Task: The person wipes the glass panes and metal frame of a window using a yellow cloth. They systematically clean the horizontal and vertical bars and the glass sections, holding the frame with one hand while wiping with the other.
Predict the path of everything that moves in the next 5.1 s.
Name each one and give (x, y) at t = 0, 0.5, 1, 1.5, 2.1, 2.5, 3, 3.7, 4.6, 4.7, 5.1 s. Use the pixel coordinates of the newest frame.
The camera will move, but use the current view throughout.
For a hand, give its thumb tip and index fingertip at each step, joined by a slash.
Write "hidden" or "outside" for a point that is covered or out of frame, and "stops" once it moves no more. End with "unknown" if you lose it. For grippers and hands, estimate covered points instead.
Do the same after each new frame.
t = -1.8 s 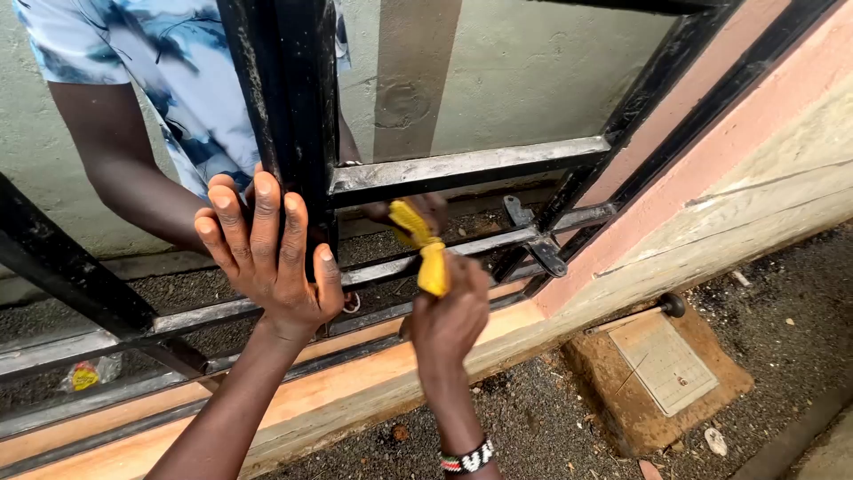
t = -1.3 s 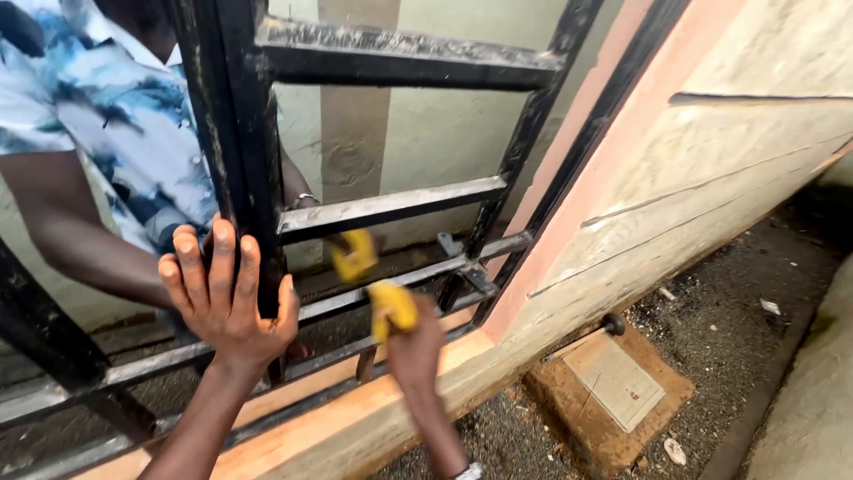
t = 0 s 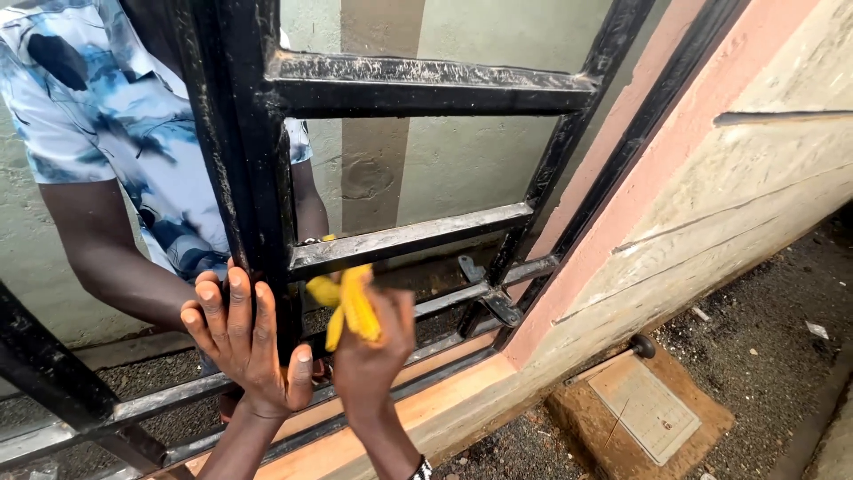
folded yellow cloth: (355, 307) (325, 375) (526, 275) (496, 283) (391, 319) (344, 387) (565, 224) (491, 222) (324, 293) (313, 307) (430, 61)
left hand: (302, 351)/(260, 288) (298, 358)/(260, 296) (287, 336)/(253, 297) (301, 330)/(256, 290) (304, 351)/(255, 294) (293, 350)/(259, 300) (291, 339)/(256, 295) (318, 327)/(279, 291) (301, 325)/(276, 294) (303, 322)/(271, 295) (306, 320)/(275, 293)
right hand: (347, 302)/(353, 283) (337, 370)/(319, 348) (517, 272)/(534, 266) (502, 283)/(503, 278) (388, 320)/(392, 306) (362, 399)/(342, 361) (557, 221)/(569, 211) (485, 224)/(489, 196) (338, 307)/(310, 265) (329, 315)/(296, 288) (401, 57)/outside

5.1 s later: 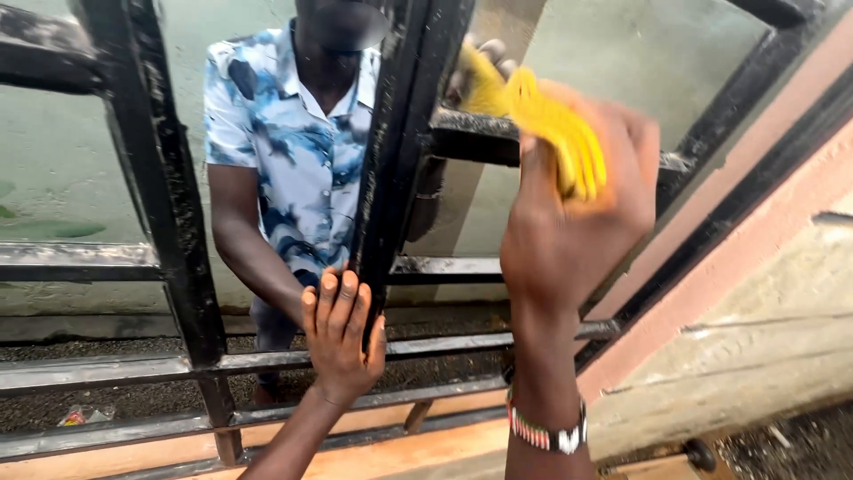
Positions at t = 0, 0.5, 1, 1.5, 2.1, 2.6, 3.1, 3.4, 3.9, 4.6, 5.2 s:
folded yellow cloth: (560, 136) (462, 129) (363, 278) (353, 316) (344, 394) (626, 264) (486, 149) (487, 149) (541, 146) (655, 164) (671, 167)
left hand: (381, 319)/(365, 289) (387, 320)/(372, 294) (384, 325)/(366, 295) (328, 382)/(333, 346) (367, 280)/(397, 243) (428, 174)/(485, 117) (455, 216)/(426, 97) (447, 189)/(463, 116) (470, 195)/(471, 113) (470, 191)/(486, 130) (434, 190)/(472, 122)
right hand: (536, 129)/(553, 94) (444, 118)/(459, 98) (350, 273)/(344, 262) (349, 330)/(333, 322) (340, 400)/(340, 392) (616, 263)/(620, 242) (434, 166)/(469, 115) (428, 202)/(450, 120) (492, 198)/(511, 120) (628, 198)/(663, 140) (663, 197)/(676, 152)

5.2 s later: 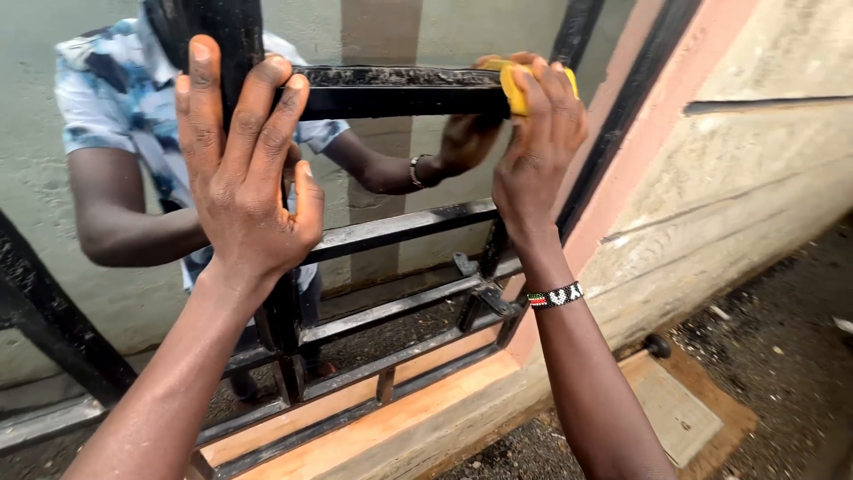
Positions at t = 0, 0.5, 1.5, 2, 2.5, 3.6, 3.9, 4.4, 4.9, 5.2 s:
folded yellow cloth: (526, 85) (540, 121) (506, 209) (522, 182) (490, 179) (395, 321) (412, 344) (523, 273) (489, 256) (455, 273)
left hand: (292, 160)/(302, 82) (289, 151)/(295, 77) (254, 160)/(271, 89) (260, 176)/(272, 99) (282, 168)/(289, 94) (279, 181)/(281, 102) (284, 188)/(284, 103) (255, 156)/(256, 56) (288, 166)/(264, 69) (296, 172)/(272, 69)
right hand: (526, 116)/(529, 69) (538, 126)/(545, 101) (507, 220)/(505, 194) (517, 188)/(538, 168) (483, 199)/(505, 166) (412, 319)/(407, 300) (405, 344)/(409, 329) (512, 269)/(524, 266) (482, 253)/(497, 241) (444, 265)/(461, 257)

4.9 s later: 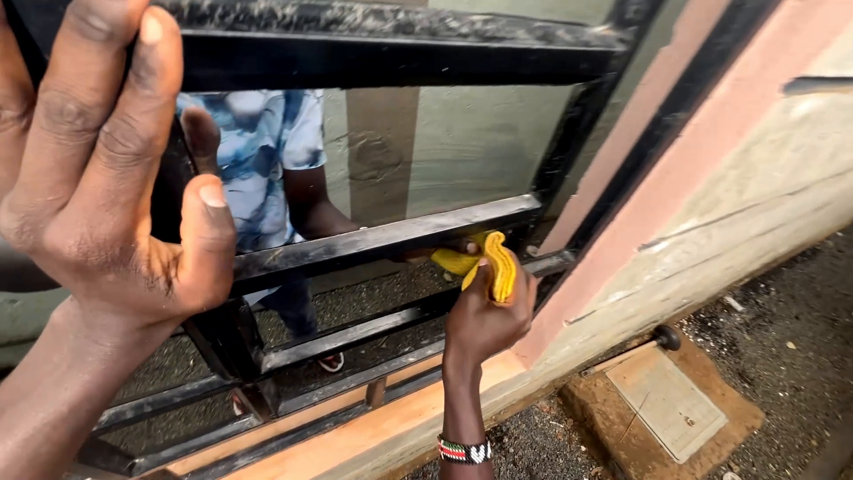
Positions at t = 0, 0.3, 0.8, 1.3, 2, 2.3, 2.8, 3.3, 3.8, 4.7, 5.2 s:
folded yellow cloth: (496, 268) (454, 287) (302, 342) (430, 314) (494, 257) (397, 287) (266, 331) (295, 354) (319, 359) (374, 363) (384, 372)
left hand: (202, 189)/(169, 28) (205, 208)/(179, 29) (165, 206)/(168, 41) (174, 182)/(194, 50) (168, 170)/(187, 35) (183, 163)/(220, 29) (169, 157)/(197, 38) (166, 263)/(172, 187) (169, 406)/(175, 379) (213, 384)/(198, 362) (222, 379)/(204, 361)
right hand: (487, 264)/(506, 251) (442, 276)/(463, 268) (298, 345)/(298, 313) (424, 307)/(445, 291) (493, 240)/(510, 232) (394, 264)/(419, 256) (247, 309)/(266, 296) (307, 354)/(290, 329) (314, 351)/(307, 347) (378, 359)/(363, 362) (383, 375)/(377, 369)

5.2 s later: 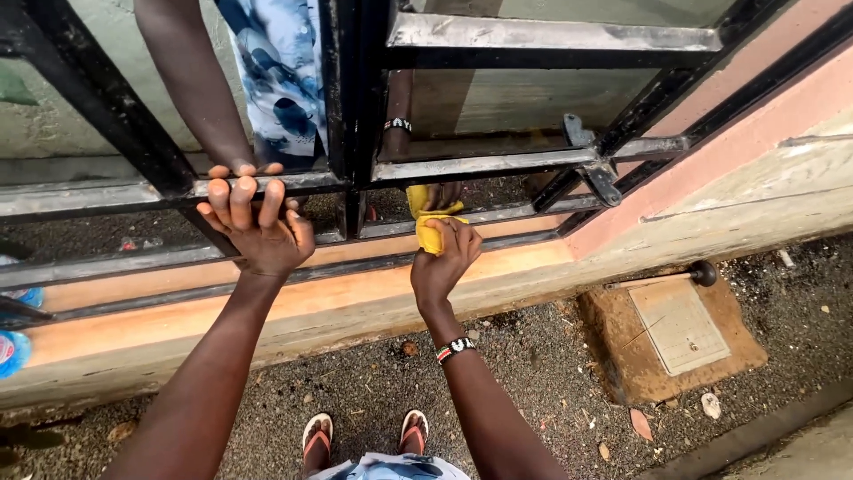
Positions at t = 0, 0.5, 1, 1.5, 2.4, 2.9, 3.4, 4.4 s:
folded yellow cloth: (433, 233) (373, 242) (440, 229) (502, 213) (459, 230) (396, 232) (370, 257) (371, 233)
left hand: (288, 203)/(279, 178) (285, 203)/(277, 175) (282, 200)/(277, 169) (288, 199)/(283, 169) (290, 203)/(281, 177) (290, 205)/(278, 174) (281, 231)/(277, 187) (235, 203)/(205, 166)
right hand: (431, 237)/(428, 228) (378, 252)/(369, 233) (439, 239)/(436, 224) (509, 214)/(504, 208) (465, 243)/(459, 225) (400, 252)/(394, 230) (381, 270)/(370, 250) (361, 238)/(369, 231)

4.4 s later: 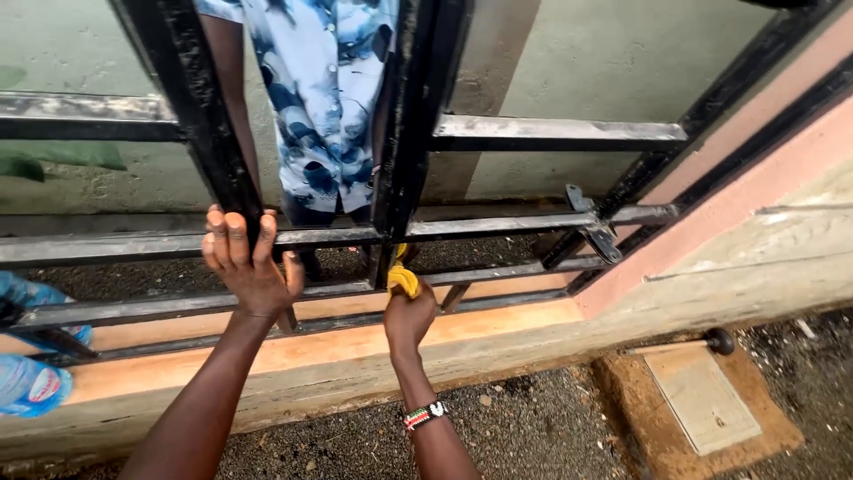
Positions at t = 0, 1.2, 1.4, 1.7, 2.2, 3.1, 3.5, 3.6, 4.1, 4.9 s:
folded yellow cloth: (403, 280) (404, 261) (410, 263) (413, 266) (474, 257) (555, 258) (556, 251) (550, 256) (537, 266) (463, 276)
left hand: (289, 250)/(270, 218) (270, 254)/(255, 222) (276, 254)/(260, 224) (279, 257)/(261, 226) (277, 258)/(261, 228) (305, 257)/(268, 222) (301, 258)/(266, 226) (303, 258)/(271, 227) (304, 255)/(275, 228) (306, 247)/(282, 215)
right hand: (393, 285)/(401, 279) (418, 253)/(415, 252) (421, 249)/(415, 249) (428, 250)/(417, 252) (492, 250)/(484, 245) (568, 254)/(569, 251) (558, 252)/(567, 242) (555, 258)/(559, 246) (536, 287)/(543, 261) (459, 285)/(466, 270)

